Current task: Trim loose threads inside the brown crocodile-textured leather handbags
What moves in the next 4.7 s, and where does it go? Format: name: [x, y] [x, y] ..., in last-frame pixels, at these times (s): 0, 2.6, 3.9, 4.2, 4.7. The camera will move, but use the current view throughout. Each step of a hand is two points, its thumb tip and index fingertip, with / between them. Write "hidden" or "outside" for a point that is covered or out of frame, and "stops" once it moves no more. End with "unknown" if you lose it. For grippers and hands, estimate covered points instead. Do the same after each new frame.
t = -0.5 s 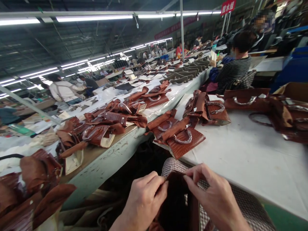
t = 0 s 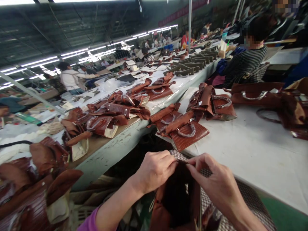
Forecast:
brown crocodile-textured leather handbag: [176, 199] [188, 193] [193, 193] [191, 192] [186, 184]
left hand: [177, 163]/[176, 166] [188, 164]/[188, 168] [186, 160]/[184, 165] [188, 161]/[186, 167] [184, 158]/[184, 165]
right hand: [191, 167]/[199, 175] [208, 210]/[194, 193] [209, 195]/[201, 192] [194, 184]/[191, 178] [192, 169]/[183, 163]

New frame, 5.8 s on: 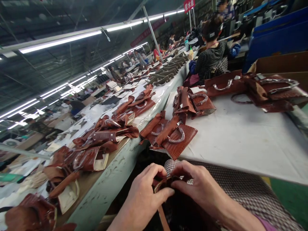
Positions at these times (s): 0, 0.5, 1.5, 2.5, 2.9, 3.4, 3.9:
brown crocodile-textured leather handbag: [177, 210] [176, 209] [178, 207] [179, 208] [177, 207] [172, 206] [167, 219]
left hand: [168, 192]/[166, 182] [163, 179]/[165, 182] [160, 177]/[164, 182] [165, 182]/[161, 169] [161, 185]/[162, 186] [156, 195]/[159, 188] [155, 202]/[155, 195]
right hand: [175, 183]/[171, 177] [177, 180]/[170, 176] [175, 176]/[169, 173] [172, 175]/[169, 179] [171, 174]/[167, 178] [169, 175]/[164, 179] [159, 187]/[164, 191]

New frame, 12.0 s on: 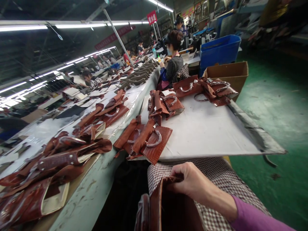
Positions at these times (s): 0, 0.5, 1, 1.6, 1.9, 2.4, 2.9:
brown crocodile-textured leather handbag: [169, 209] [177, 207] [172, 213] [168, 217] [166, 219] [166, 223] [169, 220]
right hand: [169, 188]/[171, 187] [179, 184]/[174, 183] [171, 186]/[166, 187] [167, 191]/[157, 188] [165, 196]/[159, 193] [165, 192]/[157, 194] [169, 188]/[157, 188]

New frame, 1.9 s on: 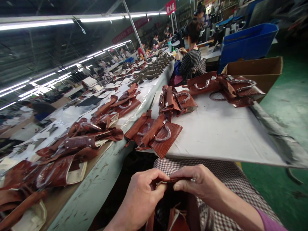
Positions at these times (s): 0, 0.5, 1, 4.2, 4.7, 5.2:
brown crocodile-textured leather handbag: [173, 209] [173, 212] [177, 210] [158, 210] [162, 193] [165, 180]
left hand: [164, 184]/[172, 184] [170, 187]/[170, 191] [166, 182]/[171, 185] [143, 187]/[142, 187] unknown
right hand: [173, 187]/[168, 184] [174, 185]/[166, 184] [178, 182]/[167, 179] [168, 197]/[162, 179] unknown

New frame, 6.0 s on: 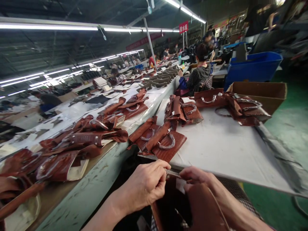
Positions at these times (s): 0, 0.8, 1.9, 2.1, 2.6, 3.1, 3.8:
left hand: [161, 179]/[163, 185] [166, 179]/[171, 182] [160, 184]/[166, 182] [161, 181]/[168, 181] [165, 178]/[169, 183] [166, 176]/[166, 182] [166, 176]/[164, 183]
right hand: [185, 185]/[180, 183] [178, 183]/[172, 175] [176, 181]/[173, 182] [176, 183]/[174, 185] [178, 180]/[175, 181] [177, 178]/[176, 181] [178, 179]/[178, 180]

